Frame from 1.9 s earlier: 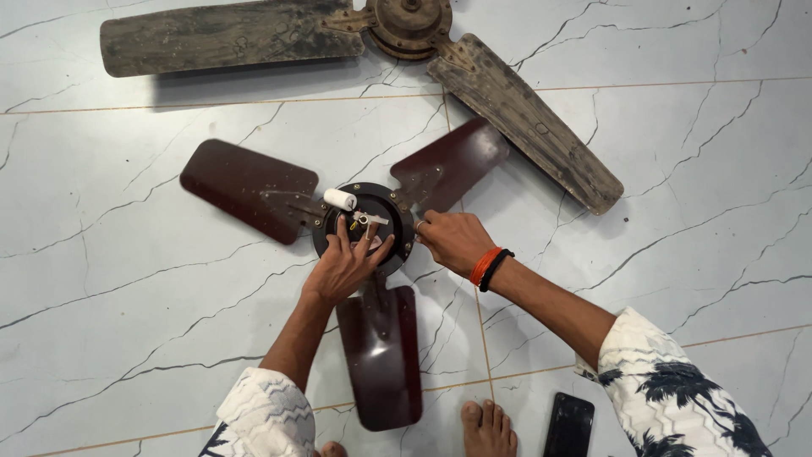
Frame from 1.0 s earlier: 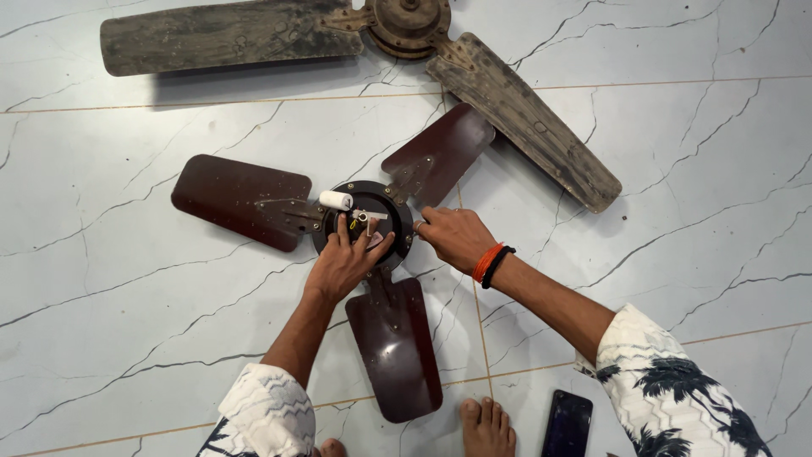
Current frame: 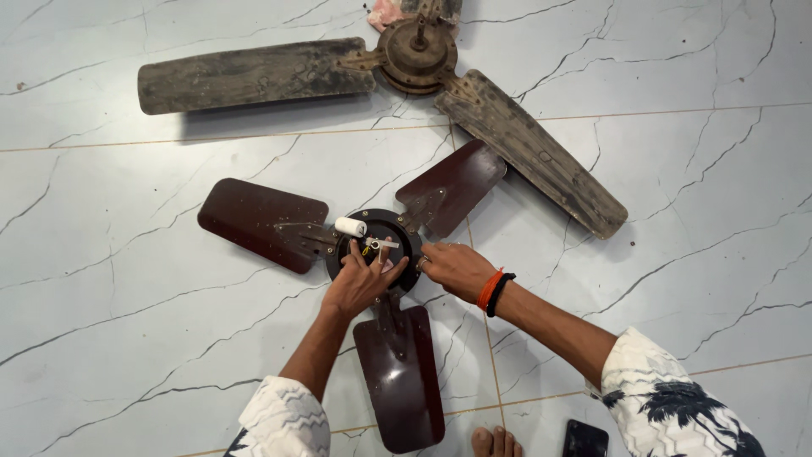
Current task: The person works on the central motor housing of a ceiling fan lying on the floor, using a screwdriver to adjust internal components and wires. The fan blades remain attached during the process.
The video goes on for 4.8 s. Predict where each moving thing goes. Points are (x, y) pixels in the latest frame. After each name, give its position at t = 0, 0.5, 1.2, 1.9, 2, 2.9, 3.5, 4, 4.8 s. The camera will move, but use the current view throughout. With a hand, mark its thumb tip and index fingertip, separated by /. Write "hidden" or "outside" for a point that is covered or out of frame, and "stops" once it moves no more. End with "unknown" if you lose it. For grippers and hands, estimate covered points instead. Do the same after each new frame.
maroon three-blade ceiling fan: (374, 253) (374, 252) (370, 254) (371, 253) (371, 254) (371, 251) (377, 259) (384, 265) (381, 271)
small screwdriver: (422, 258) hidden hidden (421, 247) (420, 249) (424, 257) (438, 238) (423, 242) (409, 247)
left hand: (380, 271)/(406, 254) (383, 274)/(409, 252) (387, 272)/(413, 257) (388, 269)/(413, 254) (390, 268)/(416, 251) (368, 281)/(369, 270) (358, 245)/(363, 265) (367, 252)/(371, 264) (371, 259)/(376, 261)
right hand: (444, 269)/(428, 264) (433, 266)/(430, 265) (425, 265)/(440, 265) (434, 259)/(424, 256) (437, 262)/(417, 255) (445, 267)/(429, 260) (431, 253)/(435, 249) (412, 254)/(409, 251) (387, 263)/(391, 250)

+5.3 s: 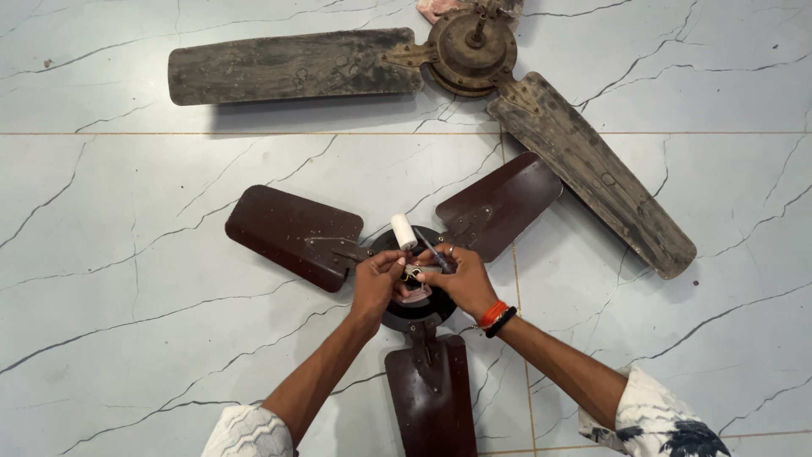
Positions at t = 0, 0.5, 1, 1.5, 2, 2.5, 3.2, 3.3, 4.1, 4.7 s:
small screwdriver: (435, 253) (430, 251) (436, 241) (457, 257) (439, 263) (441, 263) (455, 263) stops
white cylindrical capacitor: (403, 231) (390, 246) hidden hidden hidden hidden (402, 309) (403, 307) (401, 307) (409, 308)
left hand: (403, 259)/(409, 257) (394, 272)/(406, 269) (395, 274)/(400, 252) (410, 281)/(405, 274) (414, 271)/(403, 280) (406, 264)/(401, 278) (401, 266)/(402, 281) (402, 267)/(402, 280) (403, 271)/(414, 240) (401, 272)/(410, 248)
right hand: (419, 275)/(420, 262) (422, 274)/(423, 258) (420, 260)/(434, 242) (444, 269)/(442, 267) (423, 279)/(423, 278) (425, 279)/(424, 270) (441, 275)/(437, 264) stops

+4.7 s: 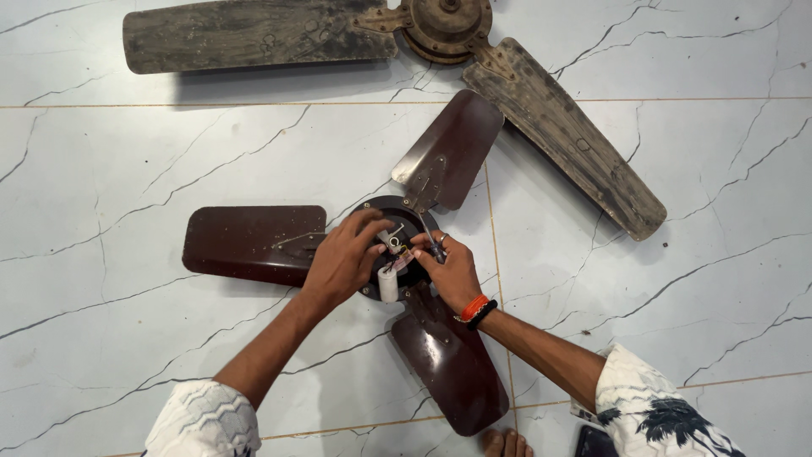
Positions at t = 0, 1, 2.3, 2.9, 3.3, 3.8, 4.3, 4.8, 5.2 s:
small screwdriver: (431, 241) (442, 246) (421, 259) (411, 260) stops
white cylindrical capacitor: (388, 284) (419, 257) (421, 238) stops
right hand: (419, 252)/(414, 245) (427, 249)/(423, 241) (419, 265)/(417, 252) (417, 269)/(415, 270) (412, 272)/(415, 270) (411, 271)/(414, 271) (410, 274)/(415, 271) (412, 269)/(413, 273) (413, 267)/(414, 274)

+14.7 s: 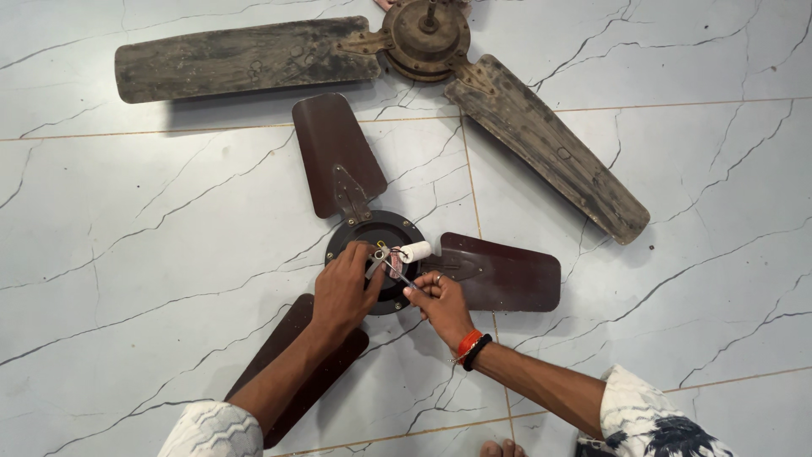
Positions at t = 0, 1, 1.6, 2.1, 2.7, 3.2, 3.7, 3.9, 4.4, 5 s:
maroon three-blade ceiling fan: (378, 261) (377, 262) (372, 262) (376, 259) (373, 249) stops
right hand: (406, 290)/(411, 290) (409, 294)/(409, 291) (411, 294)/(413, 289) (412, 295)/(413, 288) (405, 294)/(404, 295) (406, 298)/(404, 300) (412, 287)/(398, 310) (409, 286)/(404, 294) stops

